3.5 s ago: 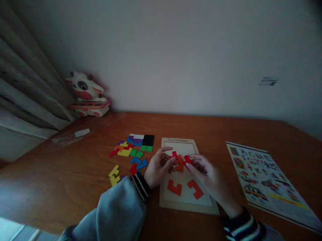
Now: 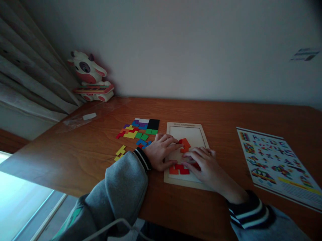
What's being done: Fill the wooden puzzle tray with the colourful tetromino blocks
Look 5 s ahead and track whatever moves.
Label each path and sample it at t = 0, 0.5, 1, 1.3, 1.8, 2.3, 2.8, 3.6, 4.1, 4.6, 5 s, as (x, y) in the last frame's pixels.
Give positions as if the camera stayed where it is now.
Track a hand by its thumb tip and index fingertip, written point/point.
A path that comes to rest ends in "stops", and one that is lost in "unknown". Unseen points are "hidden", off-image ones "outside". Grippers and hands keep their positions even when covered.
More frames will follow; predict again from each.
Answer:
orange U-shaped block: (201, 172) (201, 172) (201, 172) (201, 174) (204, 166) (210, 177) stops
red Z-shaped block: (180, 142) (180, 143) (180, 144) (184, 150) (187, 157) (188, 153) (192, 162) (199, 178) (203, 177) (201, 180) (201, 180)
left hand: (178, 164)/(184, 146) (177, 152)/(182, 148) (176, 153)/(183, 149) (183, 156)/(186, 155) (189, 164)/(192, 153) (188, 158)/(193, 155) (192, 170)/(192, 168) (199, 194)/(201, 184) (199, 201)/(206, 184) (185, 159)/(191, 156) (181, 153)/(185, 147)
right hand: (184, 163)/(184, 158) (182, 162)/(184, 158) (186, 158)/(186, 155) (192, 167)/(192, 161) (197, 172)/(201, 162) (201, 162)/(202, 160) (201, 169)/(204, 164) (204, 164)/(205, 166) (204, 169)/(203, 166) (203, 164)/(205, 166) (195, 152)/(194, 146)

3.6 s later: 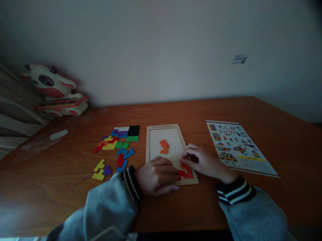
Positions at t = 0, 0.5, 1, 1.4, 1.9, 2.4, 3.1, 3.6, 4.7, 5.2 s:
orange U-shaped block: (164, 143) (164, 143) (164, 143) (164, 144) (168, 148) stops
red Z-shaped block: (120, 160) (120, 160) (120, 160) (120, 160) (120, 160) (120, 160) (117, 164) (108, 158) hidden hidden
red Z-shaped block: (99, 148) (99, 148) (99, 148) (99, 148) (99, 148) hidden hidden (110, 150) stops
green square block: (119, 145) (119, 145) (119, 145) (119, 145) (119, 145) (117, 180) stops
green square block: (125, 145) (125, 145) (125, 145) (125, 145) (125, 145) (125, 145) (142, 146) stops
left hand: (178, 189)/(181, 179) (179, 197)/(184, 178) (164, 160)/(170, 156) (161, 154)/(164, 148) (157, 154)/(163, 148) (113, 151)/(113, 144) (115, 158)/(114, 154) (112, 158)/(113, 153) (107, 150)/(110, 148) (113, 151)/(113, 148)
right hand: (181, 160)/(183, 162) (182, 165)/(182, 162) (181, 160)/(183, 162) (173, 151)/(173, 145) (165, 155)/(167, 147) stops

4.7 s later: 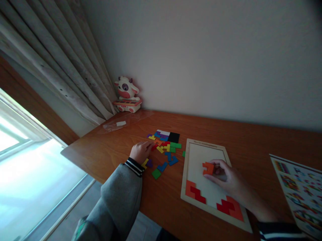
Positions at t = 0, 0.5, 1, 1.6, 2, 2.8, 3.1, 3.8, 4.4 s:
orange U-shaped block: (209, 166) (209, 167) (208, 166) (209, 166) (209, 166) (209, 168) (218, 165) stops
red Z-shaped block: (154, 147) (154, 146) (153, 147) (152, 145) (165, 148) (204, 157) (202, 156) (213, 163) (215, 160)
left hand: (153, 145)/(154, 144) (156, 148)/(155, 144) (155, 148)/(156, 145) (155, 146)/(156, 143) (153, 147)/(157, 143) (201, 157)/(207, 157) (200, 157)/(201, 155) (205, 161)/(204, 158) (199, 163)/(202, 164)
right hand: (207, 174)/(209, 166) (207, 174)/(209, 166) (207, 173)/(208, 165) (206, 174)/(208, 165) (207, 174)/(208, 165) (208, 178)/(206, 166) (217, 167)/(215, 163) (221, 163)/(217, 164) (221, 165)/(218, 162)

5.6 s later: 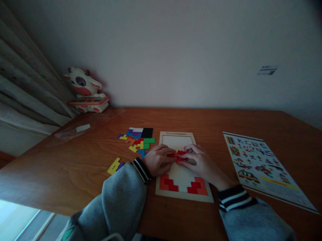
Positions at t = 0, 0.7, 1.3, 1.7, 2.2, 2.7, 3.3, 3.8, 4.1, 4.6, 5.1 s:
orange U-shaped block: (179, 161) (174, 151) (168, 145) (167, 143) (167, 144) (168, 145) (166, 142) (165, 140) (165, 140) (168, 141) (168, 141)
red Z-shaped block: (172, 155) (171, 154) (171, 152) (171, 151) (171, 151) (173, 154) (172, 148) (171, 143) (170, 143) (172, 148) (169, 146)
left hand: (171, 163)/(178, 161) (174, 163)/(175, 155) (169, 159)/(173, 155) (173, 160)/(174, 151) (173, 159)/(174, 152) (175, 161)/(175, 153) (174, 160)/(173, 151) (175, 159)/(172, 146) (175, 160)/(176, 149) stops
right hand: (180, 162)/(179, 158) (184, 156)/(180, 152) stops

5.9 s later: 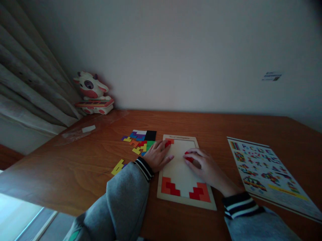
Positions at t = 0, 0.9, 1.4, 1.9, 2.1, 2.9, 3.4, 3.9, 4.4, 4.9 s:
red Z-shaped block: (189, 158) (189, 158) (186, 158) (183, 159) (179, 159) (181, 161) (179, 160) (176, 158) (184, 164) (186, 160)
left hand: (173, 158)/(171, 147) (173, 159)/(172, 145) (179, 171)/(184, 163) (178, 166)/(181, 160) (177, 166)/(180, 162) (179, 168)/(180, 163) (177, 163)/(179, 160) (173, 160)/(176, 158) (180, 173)/(182, 167) (179, 172)/(184, 163)

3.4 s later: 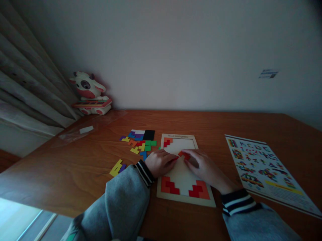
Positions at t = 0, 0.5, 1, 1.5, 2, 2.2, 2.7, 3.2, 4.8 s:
orange U-shaped block: (184, 155) (185, 154) (181, 156) (180, 154) (188, 143) (188, 141) (189, 141) (194, 145) (194, 145)
red Z-shaped block: (176, 159) (174, 157) (182, 163) (184, 159) (191, 146) (191, 144) (192, 145) (198, 150) (198, 150)
left hand: (176, 162)/(177, 159) (171, 159)/(175, 157) (178, 172)/(180, 166) (177, 171)/(182, 161) (177, 171)/(181, 165) (177, 171)/(181, 165) (175, 165)/(179, 160) (164, 156)/(168, 153) (167, 181)/(168, 162)
right hand: (187, 160)/(181, 153) (187, 159)/(182, 152) (185, 164)/(179, 154) (185, 164)/(179, 155) (195, 151)/(188, 146) (195, 149)/(190, 143) (192, 149)/(192, 142) (200, 153)/(196, 144) (207, 215)/(211, 192)

